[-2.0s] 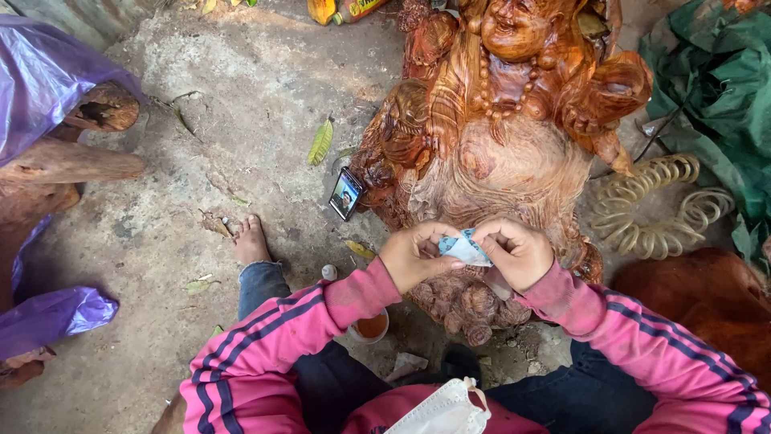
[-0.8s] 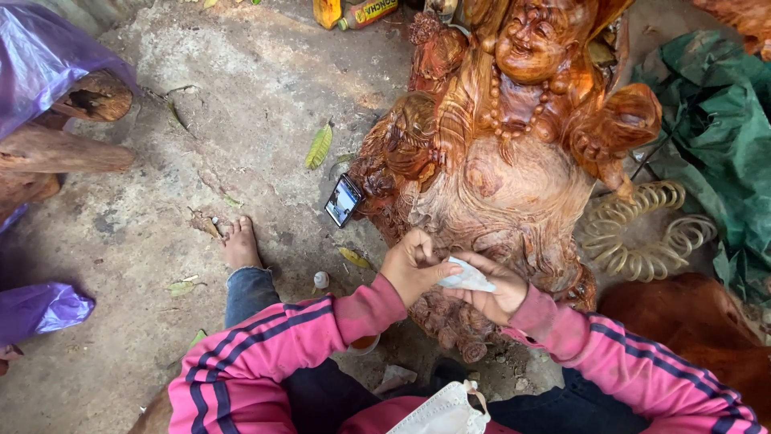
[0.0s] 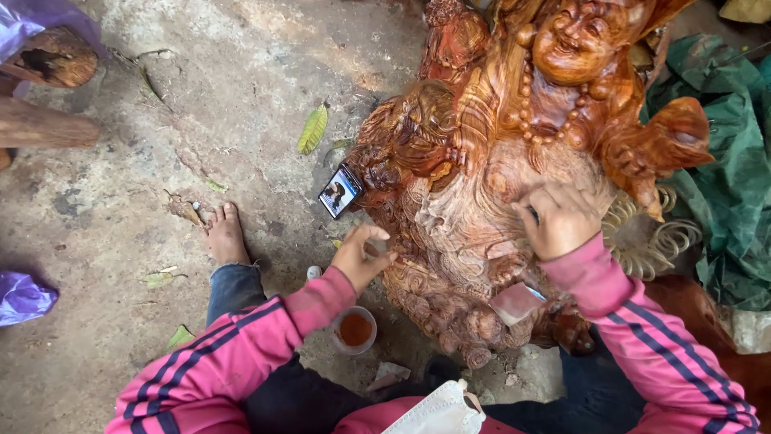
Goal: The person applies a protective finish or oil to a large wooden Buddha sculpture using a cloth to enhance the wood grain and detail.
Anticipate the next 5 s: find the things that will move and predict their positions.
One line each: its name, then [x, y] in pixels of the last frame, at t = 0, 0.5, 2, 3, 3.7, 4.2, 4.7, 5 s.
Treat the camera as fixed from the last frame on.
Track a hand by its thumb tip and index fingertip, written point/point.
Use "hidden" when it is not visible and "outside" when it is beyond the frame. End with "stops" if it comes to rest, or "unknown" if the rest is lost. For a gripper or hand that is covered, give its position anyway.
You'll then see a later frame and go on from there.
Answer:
blue and white folded sandpaper: [528, 212] [531, 225] [493, 170] hidden [488, 202] [503, 175] [490, 202] [524, 230]
left hand: [394, 256]/[384, 239] [395, 269]/[392, 243] [404, 288]/[406, 272] [405, 280]/[404, 259] [404, 370]/[416, 348] [400, 364]/[411, 337] [397, 365]/[409, 334] [385, 351]/[395, 318]
right hand: [516, 207]/[526, 207] [525, 206]/[540, 213] [494, 144]/[496, 155] [468, 172]/[476, 181] [495, 169]/[496, 178] [506, 149]/[515, 160] [473, 171]/[492, 181] [523, 218]/[540, 232]

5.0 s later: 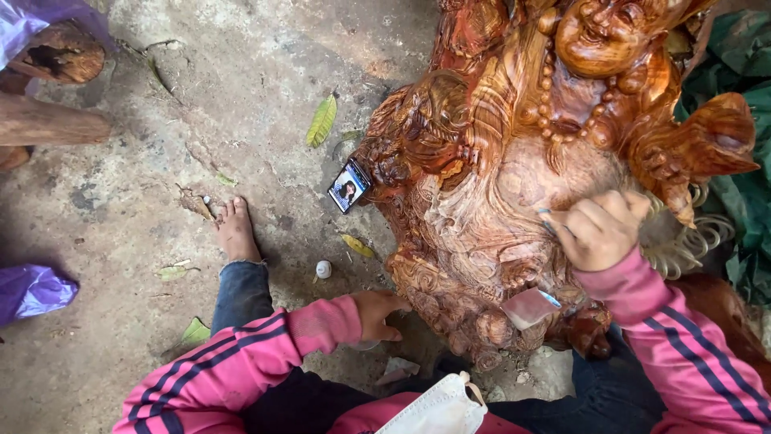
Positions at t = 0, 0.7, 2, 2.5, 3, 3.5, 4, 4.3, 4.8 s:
blue and white folded sandpaper: [548, 222] [518, 200] [538, 159] [562, 181] [563, 163] [569, 193] [600, 193] [600, 187] [608, 181]
left hand: [400, 342]/[409, 308] [392, 328]/[404, 299] [388, 327]/[399, 295] [382, 327]/[395, 296] [381, 327]/[391, 295] [380, 327]/[391, 298] [379, 331]/[387, 302] [387, 322]/[394, 294] [383, 323]/[390, 295]
right hand: [547, 210]/[565, 224] [514, 189]/[524, 201] [541, 130]/[549, 142] [564, 164]/[570, 169] [558, 177]/[563, 147] [564, 201]/[569, 187] [595, 198]/[598, 180] [595, 190]/[591, 172] [606, 184]/[607, 160]

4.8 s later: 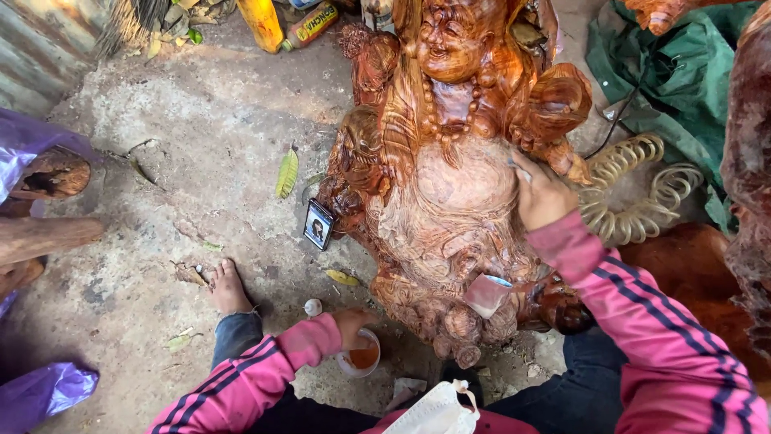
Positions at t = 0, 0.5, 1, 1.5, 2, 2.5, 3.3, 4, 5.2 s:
blue and white folded sandpaper: [520, 171] [518, 186] [522, 182] [504, 210] [502, 185] [499, 184] [496, 195] [498, 187] [486, 162]
left hand: [374, 349]/[379, 321] [357, 344]/[371, 321] [356, 346]/[365, 324] [359, 352]/[370, 328] [356, 347]/[371, 322] [359, 345]/[369, 320] [369, 343]/[374, 313] [355, 344]/[370, 321] [359, 344]/[366, 320]
right hand: [519, 174]/[514, 154] [516, 192]/[515, 167] [524, 182]/[519, 163] [519, 221]/[509, 187] [501, 185]/[495, 160] [506, 189]/[514, 163] [491, 196]/[497, 168] [500, 193]/[501, 161] [489, 169]/[487, 132]

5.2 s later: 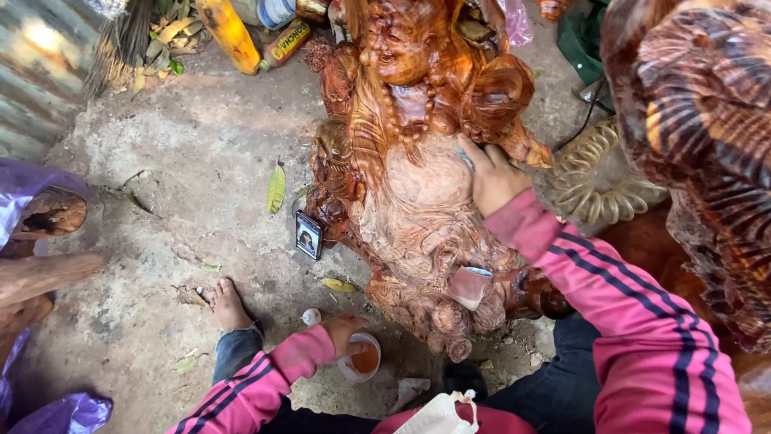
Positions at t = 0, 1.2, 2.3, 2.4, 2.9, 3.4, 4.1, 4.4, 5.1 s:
blue and white folded sandpaper: [465, 159] [466, 197] [483, 199] [465, 235] [383, 318] [378, 310] [375, 299] stops
reddish-brown sandpaper piece: [469, 286] [469, 286] [469, 286] [469, 286] [465, 305] [453, 278] [478, 198] [455, 153] [459, 153]
left hand: [363, 349]/[369, 325] [365, 351]/[368, 322] [369, 331]/[378, 311] [382, 317]/[393, 301] [388, 319]/[374, 332] [410, 319]/[410, 295] [398, 292]/[404, 275] [391, 294]/[397, 277] [386, 300]/[393, 285]
right hand: [469, 166]/[463, 130] [474, 200]/[458, 172] [489, 214]/[483, 185] [473, 243]/[463, 219] [460, 297]/[471, 263] [464, 278]/[472, 264] [478, 195]/[475, 175] [459, 167]/[456, 140] [476, 164]/[456, 132]

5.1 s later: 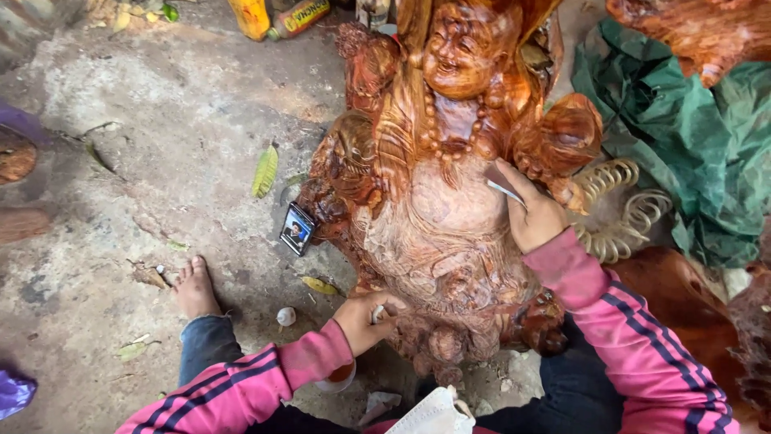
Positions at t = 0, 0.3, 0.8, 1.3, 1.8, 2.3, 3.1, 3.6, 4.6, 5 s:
blue and white folded sandpaper: [378, 315] [379, 315] [385, 322] [387, 326] [393, 339] [398, 346] [390, 343] [383, 335] [373, 329] [375, 330]
reddish-brown sandpaper piece: [502, 186] [508, 187] [501, 188] [509, 201] [508, 202] [509, 201] [505, 197] [511, 212] [508, 196] [505, 189]
left hand: [392, 323]/[402, 308] [393, 325]/[402, 310] [401, 333]/[405, 320] [403, 336]/[407, 322] [405, 352]/[408, 340] [408, 359]/[412, 346] [399, 356]/[406, 339] [396, 347]/[401, 332] [392, 341]/[396, 325] [393, 341]/[398, 325]
right hand: [514, 199]/[501, 163] [519, 201]/[510, 170] [516, 206]/[502, 168] [522, 216]/[513, 179] [518, 213]/[514, 186] [528, 214]/[513, 184] [528, 214]/[515, 180] [528, 230]/[517, 191] [518, 212]/[507, 180] [514, 204]/[505, 171]

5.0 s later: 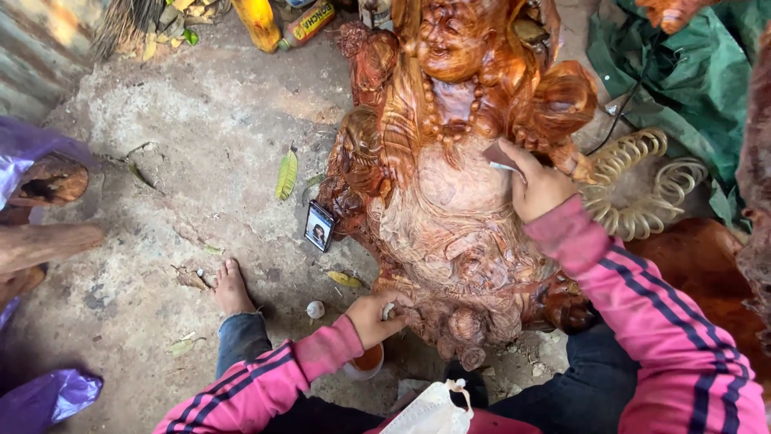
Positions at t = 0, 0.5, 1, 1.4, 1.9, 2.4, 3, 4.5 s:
reddish-brown sandpaper piece: [500, 159] [495, 157] [508, 167] [514, 169] [499, 156] [490, 156] [502, 160] [514, 168]
right hand: [513, 173]/[499, 141] [511, 174]/[497, 139] [521, 180]/[509, 143] [523, 183]/[513, 149] [509, 170]/[502, 137] [507, 175]/[491, 139] [515, 175]/[499, 140] [525, 197]/[504, 141]

